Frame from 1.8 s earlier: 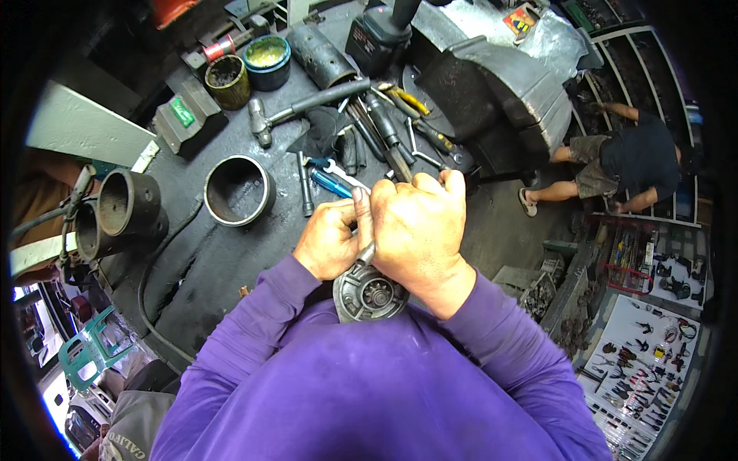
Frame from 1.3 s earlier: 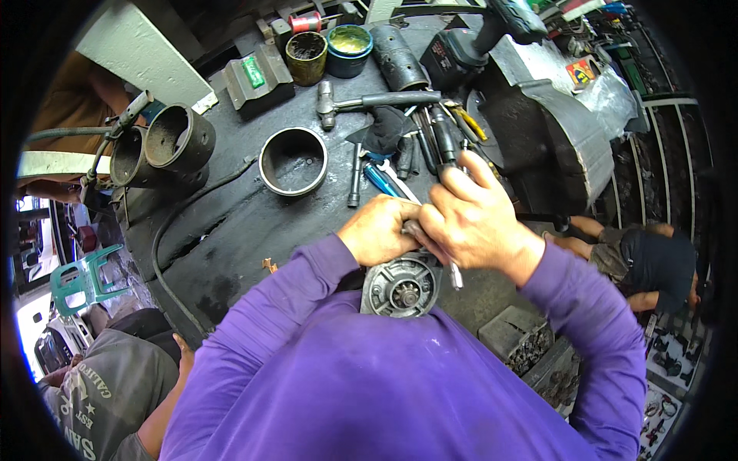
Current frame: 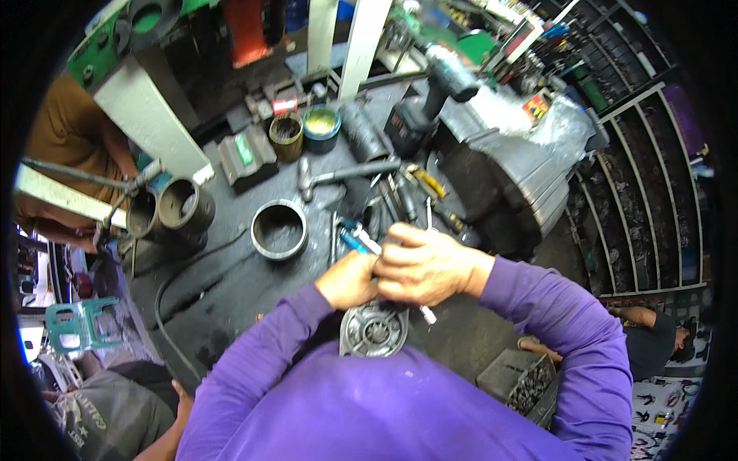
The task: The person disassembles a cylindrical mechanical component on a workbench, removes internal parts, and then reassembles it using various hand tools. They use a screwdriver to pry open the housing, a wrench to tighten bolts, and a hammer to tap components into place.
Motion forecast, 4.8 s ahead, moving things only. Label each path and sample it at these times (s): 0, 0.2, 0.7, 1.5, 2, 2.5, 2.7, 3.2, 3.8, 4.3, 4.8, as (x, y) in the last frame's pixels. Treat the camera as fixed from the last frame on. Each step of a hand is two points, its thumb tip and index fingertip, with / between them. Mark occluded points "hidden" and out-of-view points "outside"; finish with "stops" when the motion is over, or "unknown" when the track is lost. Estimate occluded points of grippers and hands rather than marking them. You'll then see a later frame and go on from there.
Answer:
silver starter motor: (375, 325) (372, 325) (372, 325) (373, 329) (374, 331) (377, 330) (378, 331) (375, 332) (370, 326) (385, 324) (360, 314)
T-handle socket wrench: (420, 305) (406, 301) (408, 305) (392, 315) (384, 305) (393, 303) (396, 307) (402, 308) (388, 303) (397, 321) (379, 339)
left hand: (389, 288)/(396, 276) (386, 289)/(391, 277) (386, 294)/(390, 287) (385, 299)/(383, 291) (383, 291)/(386, 285) (387, 290)/(386, 284) (387, 296)/(387, 288) (391, 293)/(391, 285) (367, 334)/(342, 291) (368, 304)/(361, 293) (365, 310)/(362, 307)
right hand: (400, 295)/(397, 280) (388, 285)/(386, 268) (389, 291)/(390, 276) (383, 285)/(399, 280) (379, 269)/(395, 273) (384, 272)/(400, 274) (386, 277)/(400, 278) (392, 268)/(404, 274) (354, 295)/(368, 284) (356, 309)/(364, 295) (343, 301)/(362, 302)

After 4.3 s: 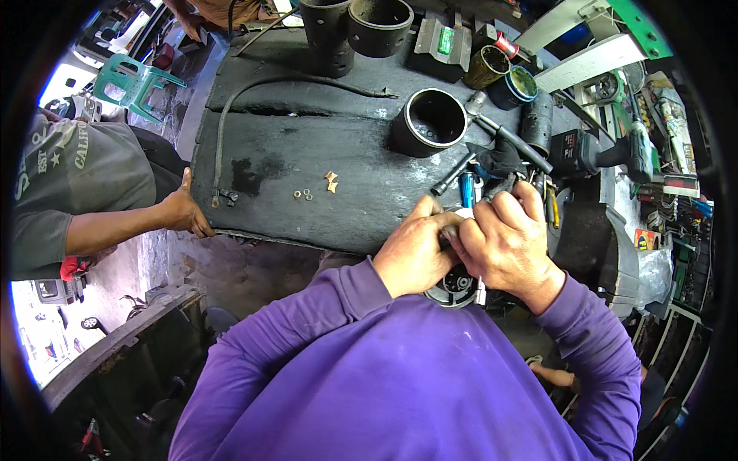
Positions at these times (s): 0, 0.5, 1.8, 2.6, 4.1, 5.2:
silver starter motor: (454, 277) (443, 256) (442, 254) (353, 202) (380, 212) (380, 212)
T-handle socket wrench: (479, 282) (460, 284) (581, 224) (555, 207) stops
left hand: (455, 247)/(459, 232) (450, 250)/(449, 244) (455, 238)/(438, 220) (299, 177)/(312, 177) (342, 258)/(350, 267) (408, 246)/(406, 238)
right hand: (457, 240)/(475, 234) (455, 222)/(476, 238) (570, 200)/(579, 225) (486, 257)/(487, 248) (376, 273)/(378, 256) (422, 244)/(421, 234)

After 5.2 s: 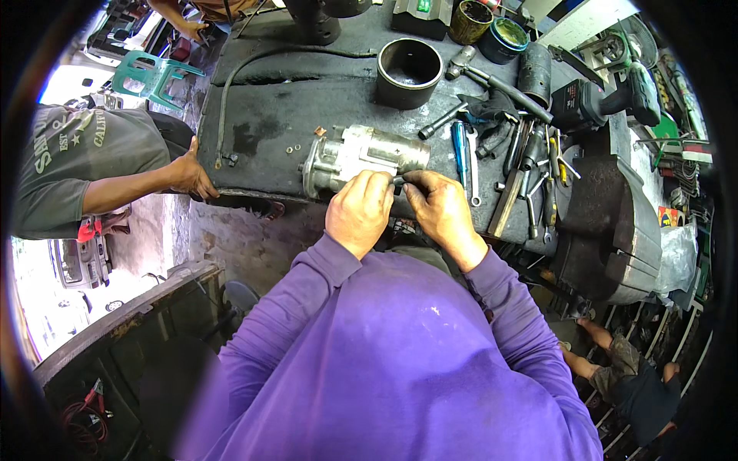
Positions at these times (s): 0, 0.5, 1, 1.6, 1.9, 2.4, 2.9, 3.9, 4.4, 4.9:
left hand: (391, 188)/(386, 178) (395, 188)/(392, 162) (400, 191)/(400, 158) (381, 185)/(381, 165) (382, 185)/(380, 173) (393, 186)/(382, 173) (394, 193)/(373, 147) (399, 189)/(363, 145) (391, 188)/(358, 144) (386, 186)/(352, 143)
right hand: (407, 188)/(408, 178) (414, 178)/(411, 167) (407, 177)/(408, 171) (398, 186)/(399, 177) (398, 187)/(401, 178) (412, 180)/(418, 172) (389, 187)/(389, 174) (381, 186)/(386, 176) (376, 188)/(382, 183) (366, 186)/(374, 183)

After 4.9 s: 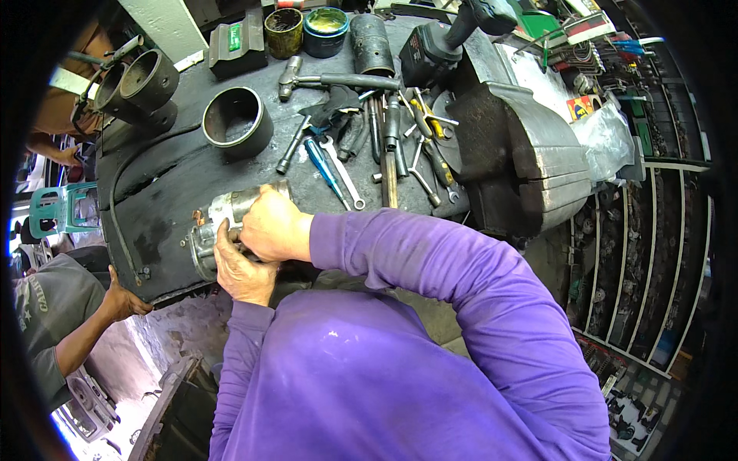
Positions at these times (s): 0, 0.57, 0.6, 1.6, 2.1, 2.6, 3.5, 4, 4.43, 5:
silver starter motor: (234, 222) (232, 223) (232, 224) (244, 225) (244, 222) (251, 220) stops
short combination wrench: (450, 189) (450, 189) (450, 189) (450, 189) (457, 187) (460, 215) (278, 223) (278, 227) (279, 227) (273, 218)
left hand: (274, 238)/(223, 219) (278, 238)/(223, 218) (277, 238)/(223, 219) (274, 240)/(228, 219) (281, 240)/(235, 216) (284, 240)/(251, 210) (290, 239)/(238, 200) (290, 236)/(242, 197) (290, 236)/(251, 197) (290, 235)/(254, 193)
right hand: (257, 247)/(264, 239) (260, 250)/(258, 237) (259, 248)/(257, 235) (377, 195)/(388, 195) (451, 201)/(463, 197) (462, 225)/(450, 239) (285, 216)/(307, 197) (295, 217)/(326, 217) (288, 219)/(314, 206) (283, 211)/(296, 188)

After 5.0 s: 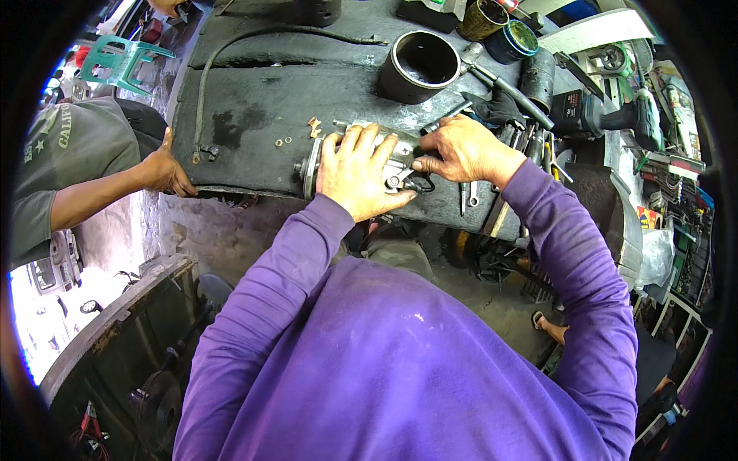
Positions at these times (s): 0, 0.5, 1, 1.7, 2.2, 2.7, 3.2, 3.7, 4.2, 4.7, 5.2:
short combination wrench: (408, 172) (416, 169) (412, 186) (411, 158) (412, 173) (417, 160) (417, 159) (419, 160) (418, 160) (407, 158) (416, 159)
left hand: (405, 194)/(392, 137) (404, 193)/(395, 138) (405, 194)/(400, 173) (395, 197)/(392, 154) (386, 184)/(378, 170) (379, 185)/(383, 165) (386, 181)/(384, 166) (387, 182)/(387, 157) (392, 180)/(384, 167) (396, 173)/(379, 171) (390, 182)/(383, 169)
right hand: (415, 170)/(431, 156) (428, 171)/(445, 166) (418, 195)/(441, 201) (417, 166)/(429, 152) (405, 183)/(415, 177) (404, 180)/(407, 166) (404, 179)/(406, 170) (403, 181)/(405, 170) (403, 179)/(406, 169) (400, 181)/(404, 177) (399, 178)/(399, 180)

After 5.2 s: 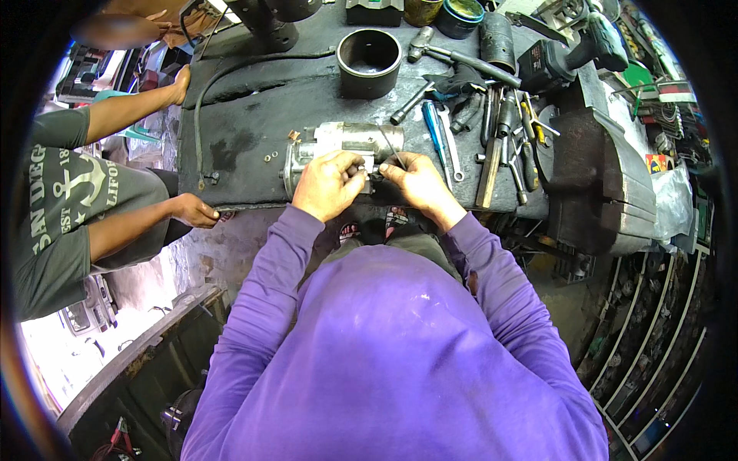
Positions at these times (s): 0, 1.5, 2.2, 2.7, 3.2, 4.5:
silver starter motor: (344, 158) (348, 157) (348, 160) (349, 160) (357, 160) (361, 160)
short combination wrench: (392, 148) (383, 172) (418, 157) stops
long silver combination wrench: (451, 144) (451, 144) (449, 139) (436, 158) (379, 169) (370, 163)
small steel nut: (362, 168) (338, 173) (337, 140) (337, 119) stops
left hand: (368, 172)/(360, 162) (335, 178)/(341, 160) (332, 111)/(330, 101) (353, 175)/(340, 139) (378, 191)/(363, 141) (380, 192)/(368, 142)
right hand: (379, 169)/(382, 171) (394, 176)/(410, 178) (455, 170)/(466, 165) (457, 188)/(454, 198) (425, 178)/(437, 186) (409, 165)/(434, 168)

